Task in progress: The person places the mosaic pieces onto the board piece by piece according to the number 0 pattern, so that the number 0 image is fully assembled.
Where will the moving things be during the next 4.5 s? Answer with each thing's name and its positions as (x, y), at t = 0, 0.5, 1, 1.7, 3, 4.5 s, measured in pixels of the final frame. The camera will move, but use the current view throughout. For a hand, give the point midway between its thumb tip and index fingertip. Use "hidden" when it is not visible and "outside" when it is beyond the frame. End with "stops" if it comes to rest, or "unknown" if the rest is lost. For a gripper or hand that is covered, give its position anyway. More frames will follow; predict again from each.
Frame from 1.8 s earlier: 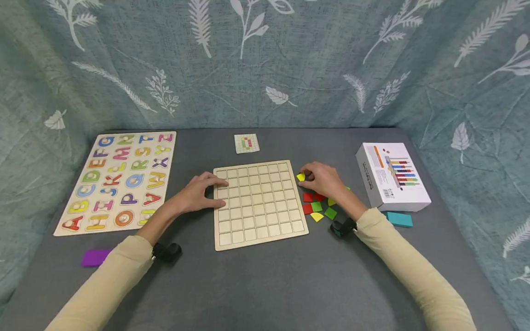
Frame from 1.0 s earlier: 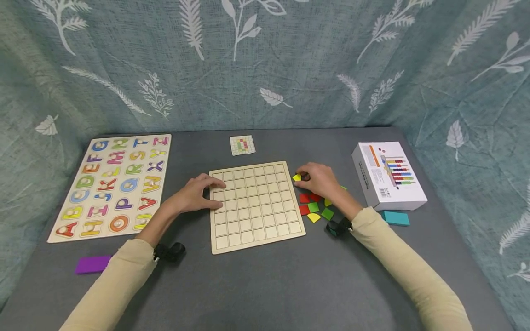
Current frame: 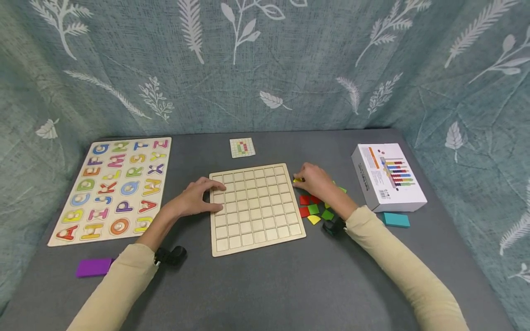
yellow quarter-circle tile: (296, 180) (297, 170) (275, 170) (239, 184) stops
right hand: (282, 181) (281, 172) (260, 173) (229, 185) (254, 188) (303, 195)

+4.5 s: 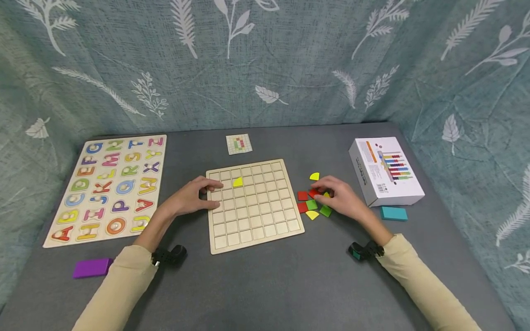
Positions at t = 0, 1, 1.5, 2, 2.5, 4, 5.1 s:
red square tile: (313, 193) (314, 195) (314, 194) (307, 189) (265, 179) (248, 182) (248, 180)
right hand: (301, 192) (301, 194) (300, 193) (293, 188) (252, 181) (237, 184) (312, 185)

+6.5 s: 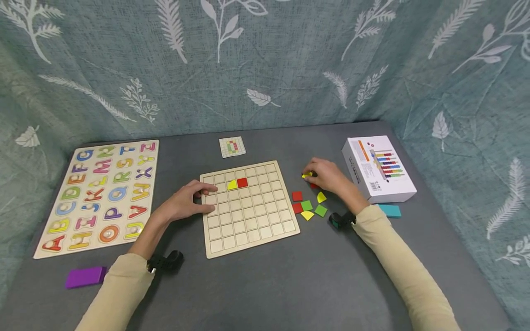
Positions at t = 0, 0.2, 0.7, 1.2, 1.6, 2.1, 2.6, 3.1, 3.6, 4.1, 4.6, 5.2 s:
yellow quarter-circle tile: (307, 175) (305, 171) (289, 162) (263, 170) (250, 176) (251, 182) stops
right hand: (292, 177) (290, 174) (276, 164) (249, 171) (237, 177) (237, 179) (238, 180) (238, 182) (281, 184) (314, 198) (308, 195) (299, 184)

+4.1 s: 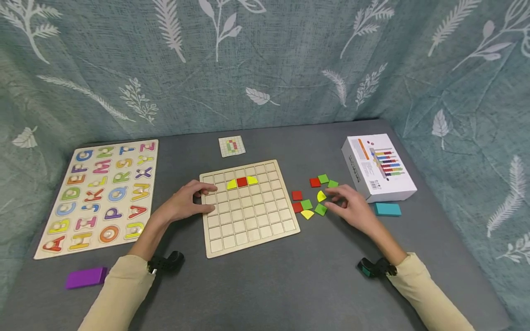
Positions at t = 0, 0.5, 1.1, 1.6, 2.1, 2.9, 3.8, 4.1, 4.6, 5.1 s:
red square tile: (315, 182) (315, 182) (314, 183) (314, 182) (314, 182) (265, 187) (255, 190) stops
right hand: (313, 198) (307, 194) (299, 184) (298, 183) (300, 182) (253, 187) (243, 190) stops

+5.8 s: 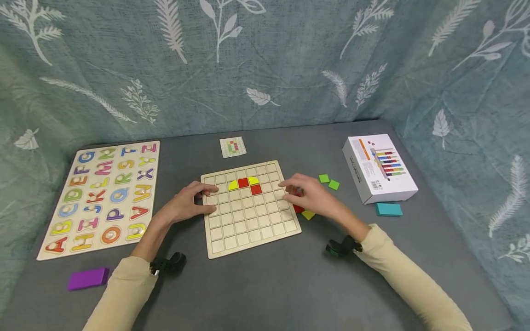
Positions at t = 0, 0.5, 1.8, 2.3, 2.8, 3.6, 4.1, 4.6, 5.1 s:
red square tile: (298, 196) (298, 196) (298, 195) (297, 195) (297, 195) (298, 193) (280, 196) (261, 199) (260, 197)
right hand: (270, 192) (296, 205) (284, 195) (284, 194) (284, 195) (284, 194) (266, 197) (248, 200) (248, 197)

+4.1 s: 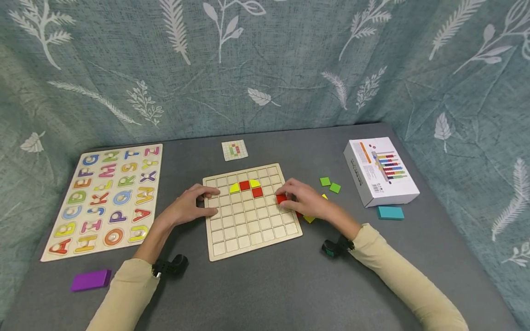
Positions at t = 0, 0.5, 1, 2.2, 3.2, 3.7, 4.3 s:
red square tile: (282, 199) (263, 201) (261, 199) stops
right hand: (268, 199) (250, 202) (249, 199) (248, 197) (269, 196) (292, 205) (290, 203)

